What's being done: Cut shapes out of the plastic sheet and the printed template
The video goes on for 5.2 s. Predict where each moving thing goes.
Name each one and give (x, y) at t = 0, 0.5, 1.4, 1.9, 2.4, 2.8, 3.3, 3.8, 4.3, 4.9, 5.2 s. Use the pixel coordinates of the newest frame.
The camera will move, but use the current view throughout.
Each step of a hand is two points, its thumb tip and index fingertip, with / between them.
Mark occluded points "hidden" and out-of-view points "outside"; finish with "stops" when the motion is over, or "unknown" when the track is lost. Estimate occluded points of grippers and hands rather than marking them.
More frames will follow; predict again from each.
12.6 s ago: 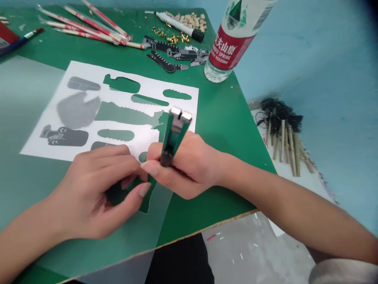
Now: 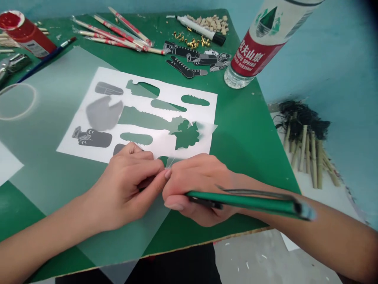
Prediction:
green utility knife: (239, 202) (251, 200) (245, 197) (245, 197) (241, 195) (242, 196) (240, 192) (235, 187) (235, 183) (233, 182) (232, 184)
right hand: (167, 198)/(164, 205) (171, 192)/(172, 203) (178, 188)/(177, 207) (180, 185)/(176, 206) (173, 191)/(176, 207) (177, 190)/(175, 204) (174, 188)/(176, 205) (165, 188)/(175, 206) (165, 188)/(177, 205) (166, 188)/(177, 206) (167, 188)/(168, 206)

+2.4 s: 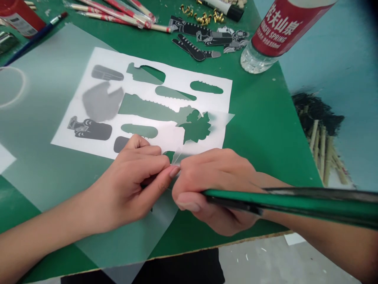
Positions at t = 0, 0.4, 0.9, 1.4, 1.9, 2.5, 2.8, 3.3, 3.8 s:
green utility knife: (281, 204) (279, 204) (276, 198) (273, 193) (270, 187) (268, 186) (269, 189) (268, 188) hidden
left hand: (172, 166)/(149, 186) (173, 168)/(148, 188) (171, 169)/(147, 188) (170, 168)/(146, 188) (169, 171)/(147, 188) (170, 170)/(148, 187) (172, 168)/(148, 190) (171, 168)/(147, 190) (162, 175)/(170, 186)
right hand: (186, 194)/(190, 213) (189, 192)/(187, 208) (186, 189)/(188, 210) (177, 191)/(188, 211) (176, 190)/(189, 209) (177, 190)/(190, 211) (179, 191)/(178, 211) (176, 190)/(185, 212) unknown

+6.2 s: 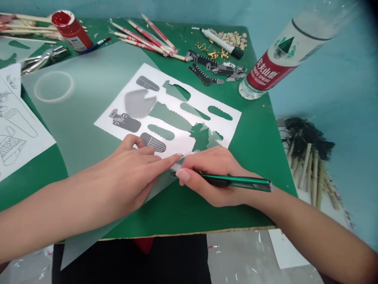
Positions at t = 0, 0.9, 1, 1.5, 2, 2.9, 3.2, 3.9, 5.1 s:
green utility knife: (224, 181) (237, 165) (247, 166) (287, 190) (192, 201) (204, 205) (204, 202) (193, 196) (195, 277)
translucent plastic sheet: (109, 138) (111, 128) (110, 129) (74, 124) (86, 122) (89, 113) (92, 108) (93, 102) (94, 114)
printed paper template with cutouts: (168, 118) (171, 118) (166, 104) stops
left hand: (157, 169)/(180, 168) (161, 162)/(171, 169) (163, 162)/(162, 173) (154, 142)/(153, 152) (181, 140)/(178, 139) (173, 149)/(175, 152) (171, 148)/(175, 149) (170, 154)/(178, 142) (160, 154)/(175, 158)
right hand: (177, 178)/(184, 185) (201, 147)/(208, 175) (216, 140)/(210, 169) (262, 117)/(214, 112) (168, 169)/(172, 172) (179, 172)/(180, 164) (181, 170)/(183, 166) (176, 169)/(177, 159) (166, 214)/(168, 220)

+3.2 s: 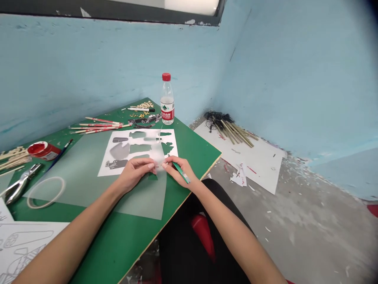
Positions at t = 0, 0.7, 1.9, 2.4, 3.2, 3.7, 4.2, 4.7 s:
green utility knife: (180, 171) (176, 175) (187, 186) (183, 188) (178, 192) (187, 195) (204, 182) (194, 188)
translucent plastic sheet: (108, 171) (105, 169) (107, 175) (110, 169) (104, 175) (110, 180) (112, 177) (116, 176)
left hand: (153, 164)/(155, 165) (155, 167)/(154, 160) (151, 172)/(158, 167) (152, 171)/(159, 167) (155, 172)/(160, 170) (157, 178)/(165, 176) (159, 177)/(165, 177) (158, 177)/(167, 174)
right hand: (162, 165)/(163, 167) (161, 168)/(159, 168) (165, 176)/(170, 184) unknown

